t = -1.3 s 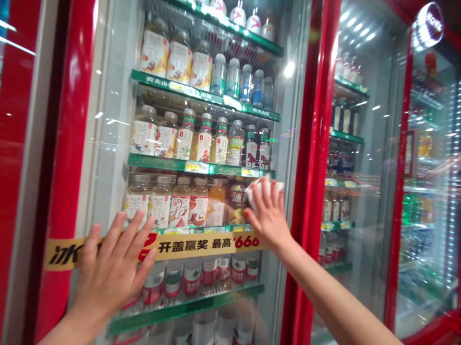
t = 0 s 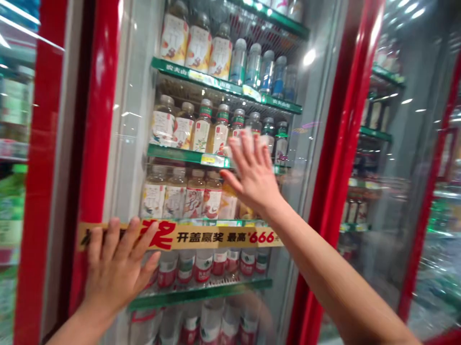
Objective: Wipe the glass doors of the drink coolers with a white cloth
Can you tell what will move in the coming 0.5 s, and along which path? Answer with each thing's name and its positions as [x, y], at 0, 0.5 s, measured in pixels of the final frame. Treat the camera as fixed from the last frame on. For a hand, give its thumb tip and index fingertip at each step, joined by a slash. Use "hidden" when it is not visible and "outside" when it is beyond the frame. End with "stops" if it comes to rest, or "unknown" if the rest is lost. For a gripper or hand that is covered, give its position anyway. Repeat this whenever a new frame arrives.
white cloth: [251, 145] [301, 209]
left hand: [161, 247]/[160, 227] [185, 230]/[183, 207]
right hand: [224, 174]/[232, 142] [270, 225]/[293, 204]

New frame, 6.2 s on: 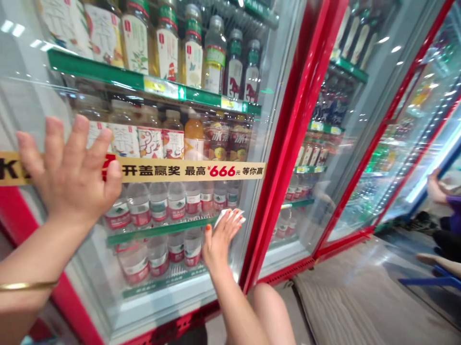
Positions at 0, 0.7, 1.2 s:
white cloth: [228, 218] [233, 180] [212, 200]
left hand: [119, 172]/[101, 132] [132, 207]/[116, 182] [131, 218]/[112, 194]
right hand: [209, 225]/[230, 211] [205, 196]/[221, 176] [188, 218]/[199, 195]

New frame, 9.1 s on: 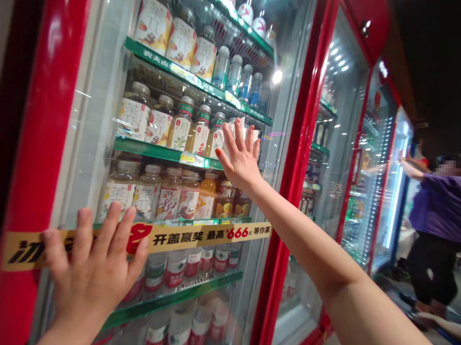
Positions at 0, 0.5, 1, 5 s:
white cloth: [241, 137] [192, 88] [143, 96] [208, 248]
left hand: [152, 242]/[130, 213] [141, 246]/[89, 227] [144, 252]/[81, 231] [143, 244]/[137, 215]
right hand: [210, 156]/[219, 130] [146, 106]/[164, 93] [105, 136]/[128, 133] [185, 275]/[198, 240]

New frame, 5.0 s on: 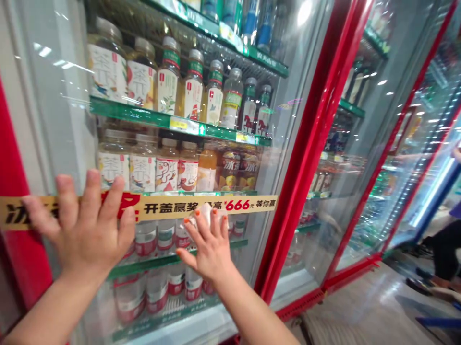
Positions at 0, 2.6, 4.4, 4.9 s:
white cloth: [207, 218] [238, 226] [273, 175] [239, 161]
left hand: [138, 212]/[120, 183] [125, 244]/[100, 219] unknown
right hand: [186, 240]/[196, 210] [217, 236]/[237, 216] [243, 191]/[263, 170] [216, 184]/[225, 152]

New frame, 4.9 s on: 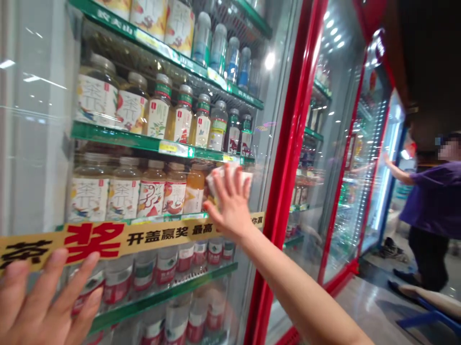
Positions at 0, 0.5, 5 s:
white cloth: [228, 182] [158, 183] [228, 209]
right hand: [206, 206]/[216, 174] [138, 225]/[126, 185] [204, 228]/[222, 204]

